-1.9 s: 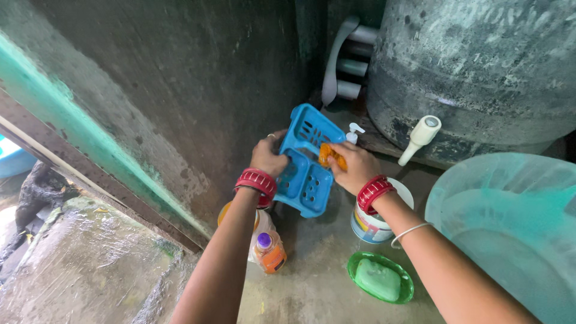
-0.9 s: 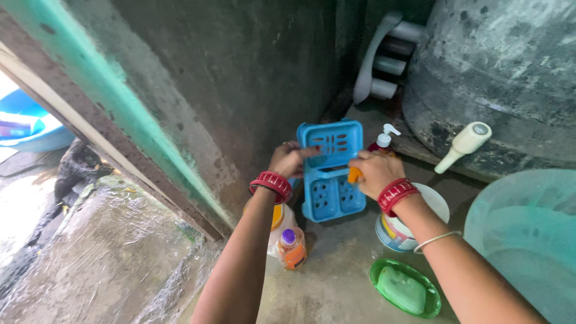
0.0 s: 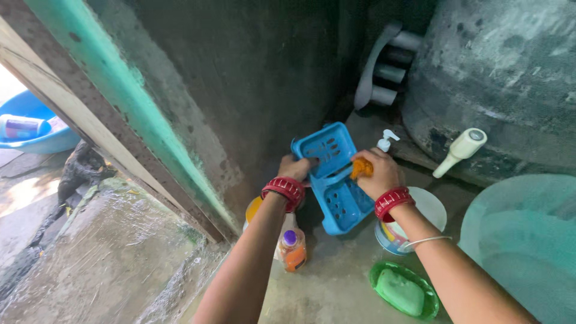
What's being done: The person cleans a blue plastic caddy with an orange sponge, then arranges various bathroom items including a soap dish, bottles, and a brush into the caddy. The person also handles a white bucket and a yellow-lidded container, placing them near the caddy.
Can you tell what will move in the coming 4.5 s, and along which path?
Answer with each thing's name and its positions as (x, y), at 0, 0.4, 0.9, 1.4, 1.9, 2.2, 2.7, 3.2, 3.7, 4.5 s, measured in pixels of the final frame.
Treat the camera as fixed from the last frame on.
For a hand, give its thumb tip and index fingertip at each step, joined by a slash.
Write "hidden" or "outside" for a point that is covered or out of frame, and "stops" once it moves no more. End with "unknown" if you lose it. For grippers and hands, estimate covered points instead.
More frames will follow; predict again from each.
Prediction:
blue plastic soap caddy: (334, 178) (334, 171) (344, 188) (344, 177) (342, 171) (342, 192) (348, 166) (347, 158) (343, 155) (328, 149)
orange sponge: (361, 168) (364, 168) (350, 167) (357, 165) (389, 154) (350, 145) (378, 132) (392, 151) (364, 126) (331, 131)
left hand: (316, 160)/(313, 159) (317, 157)/(313, 153) (334, 170)/(320, 162) (345, 157)/(327, 148) (335, 162)/(324, 150) (344, 171)/(340, 159) (334, 173)/(333, 152) (330, 158)/(328, 148) (349, 171)/(337, 152) (337, 145)/(326, 136)
right hand: (362, 174)/(353, 161) (355, 182)/(346, 165) (353, 171)/(353, 158) (358, 169)/(359, 158) (384, 153)/(392, 149) (346, 162)/(335, 151) (377, 138)/(386, 127) (370, 158)/(373, 126) (358, 149)/(339, 127) (343, 148)/(334, 127)

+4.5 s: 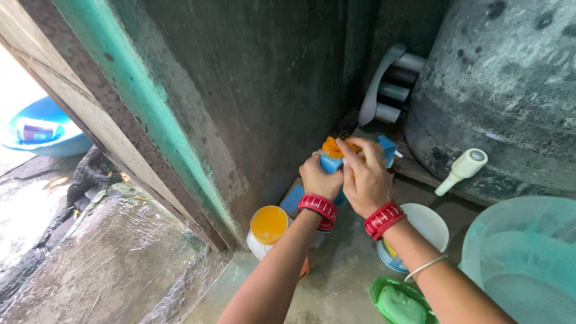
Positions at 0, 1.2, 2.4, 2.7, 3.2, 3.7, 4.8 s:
blue plastic soap caddy: (335, 164) (368, 165) (328, 169) (326, 173) (324, 170) (324, 175) (347, 154)
orange sponge: (338, 147) (417, 124) (383, 164) (376, 173) (355, 184) (369, 192) (353, 186)
left hand: (343, 160)/(333, 151) (349, 180)/(332, 141) (298, 154)/(294, 153) (301, 160)/(298, 160) (297, 157)/(293, 156) (308, 144)/(308, 147) (346, 154)/(333, 144)
right hand: (349, 163)/(342, 143) (392, 140)/(389, 124) (377, 169)/(383, 158) (348, 187)/(349, 179) (340, 196)/(340, 190) (353, 212)/(351, 198) (347, 194)/(351, 185)

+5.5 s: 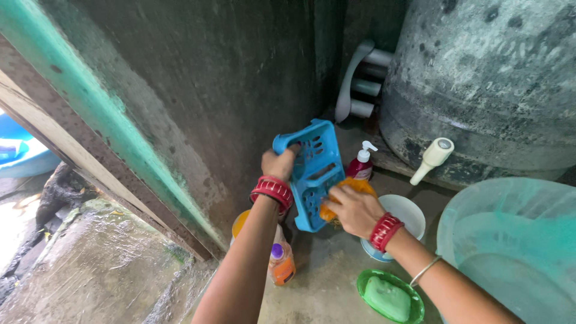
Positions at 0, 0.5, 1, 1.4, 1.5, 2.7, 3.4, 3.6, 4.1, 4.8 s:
blue plastic soap caddy: (312, 175) (313, 158) (324, 167) (328, 180) (328, 179) (324, 184) (314, 163) (315, 163) (339, 207) (330, 239)
orange sponge: (346, 194) (338, 168) (343, 196) (353, 193) (353, 193) (352, 184) (345, 196) (342, 202) (342, 154) (339, 184)
left hand: (295, 146)/(290, 152) (306, 162)/(299, 165) (311, 165)/(297, 158) (311, 164)/(305, 158) (314, 163)/(305, 159) (310, 174)/(295, 171) (312, 160)/(298, 155) (308, 160)/(297, 152) (338, 185)/(332, 168) (315, 223)/(313, 224)
right hand: (337, 215)/(324, 200) (326, 177)/(334, 166) (341, 164)/(344, 166) (349, 161)/(340, 170) (351, 160)/(341, 168) (347, 153)/(349, 159) (331, 194)/(341, 178) (326, 205)/(337, 184) (337, 166)/(339, 151) (338, 170)/(340, 171)

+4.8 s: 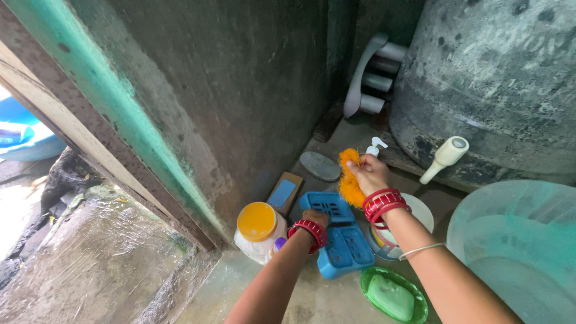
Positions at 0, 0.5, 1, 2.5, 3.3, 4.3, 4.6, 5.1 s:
blue plastic soap caddy: (337, 233) (321, 242) stops
orange sponge: (350, 178) (290, 169) (266, 192) (330, 158) (329, 150) (311, 155) (309, 162) (277, 187)
small orange bottle with purple cap: (281, 246) (281, 246) (281, 246) (337, 173) (333, 165) (332, 181) (325, 174) (321, 194)
left hand: (322, 216)/(320, 217) (290, 153)/(282, 133) (256, 199)/(262, 185) (328, 187)/(333, 163) (333, 170)/(325, 147) (309, 149)/(312, 136) (302, 159)/(307, 150) (264, 188)/(278, 172)
right hand: (349, 163)/(352, 165) (305, 149)/(288, 147) (250, 267)/(279, 202) (356, 137)/(325, 150) (346, 154)/(323, 158) (322, 193)/(320, 164) (319, 192)/(327, 170) (304, 200)/(319, 171)

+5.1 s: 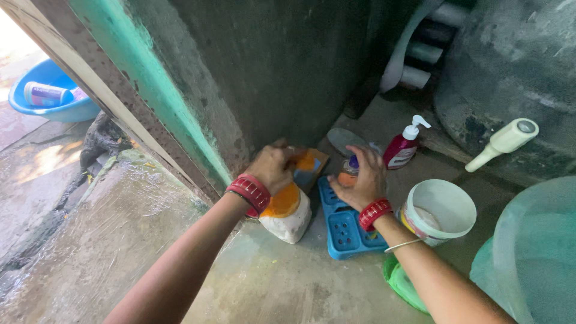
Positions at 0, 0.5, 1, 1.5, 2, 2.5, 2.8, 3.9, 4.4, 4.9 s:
orange sponge: (303, 163) (289, 183) (293, 198) (254, 198) (259, 220) (251, 230) (255, 226) (255, 231) (264, 230) (276, 216)
white jar with yellow lid: (285, 211) (288, 208) (285, 214) (283, 215) (280, 210) (279, 213) (278, 210) (290, 223) (297, 217) (299, 211)
left hand: (290, 162)/(306, 147) (296, 186)/(295, 182) (297, 194)/(303, 189) (299, 190)/(304, 184) (283, 177)/(285, 174) (293, 195)/(297, 193) (271, 180)/(272, 178) (296, 194)/(309, 187) (288, 201)/(298, 192) (278, 189)/(280, 179)
right hand: (331, 178)/(349, 148) (276, 212)/(295, 178) (280, 215)/(298, 175) (280, 216)/(294, 177) (279, 217)/(294, 177) (279, 219)/(292, 178) (280, 218)/(292, 176) (288, 223)/(294, 189) (304, 219)/(312, 186) (306, 215)/(317, 180)

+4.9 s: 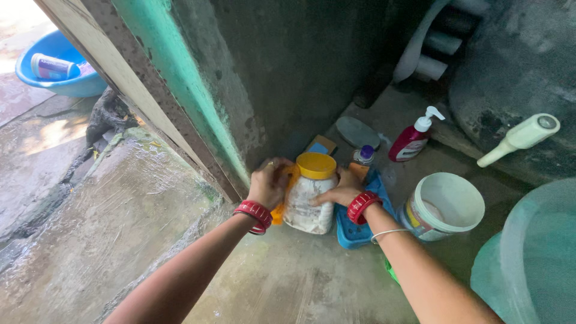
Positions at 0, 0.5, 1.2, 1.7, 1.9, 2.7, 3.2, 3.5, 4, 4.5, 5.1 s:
orange sponge: (284, 200) (297, 214) (276, 168) (272, 159) (271, 162) (268, 175) (273, 206) (264, 190) (270, 165) (270, 160) (260, 195)
white jar with yellow lid: (311, 193) (316, 181) (303, 202) (301, 195) (304, 191) (309, 187) (308, 189) (315, 186) (308, 196) (304, 195) (299, 187)
left hand: (287, 173)/(290, 162) (296, 156)/(296, 148) (323, 190)/(329, 186) (310, 168)/(312, 162) (295, 162)/(290, 162) (311, 186)/(322, 172) (291, 152)/(295, 147) (296, 167)/(302, 157) (318, 168)/(314, 165) (307, 175)/(307, 171) (298, 158)/(311, 153)
right hand: (313, 201)/(326, 167) (305, 200)/(320, 165) (308, 225)/(311, 184) (302, 219)/(309, 167) (303, 211)/(311, 169) (308, 192)/(327, 170) (305, 199)/(319, 165) (309, 188)/(331, 168) (297, 191)/(312, 171) (290, 197)/(303, 163) (295, 205)/(304, 156)

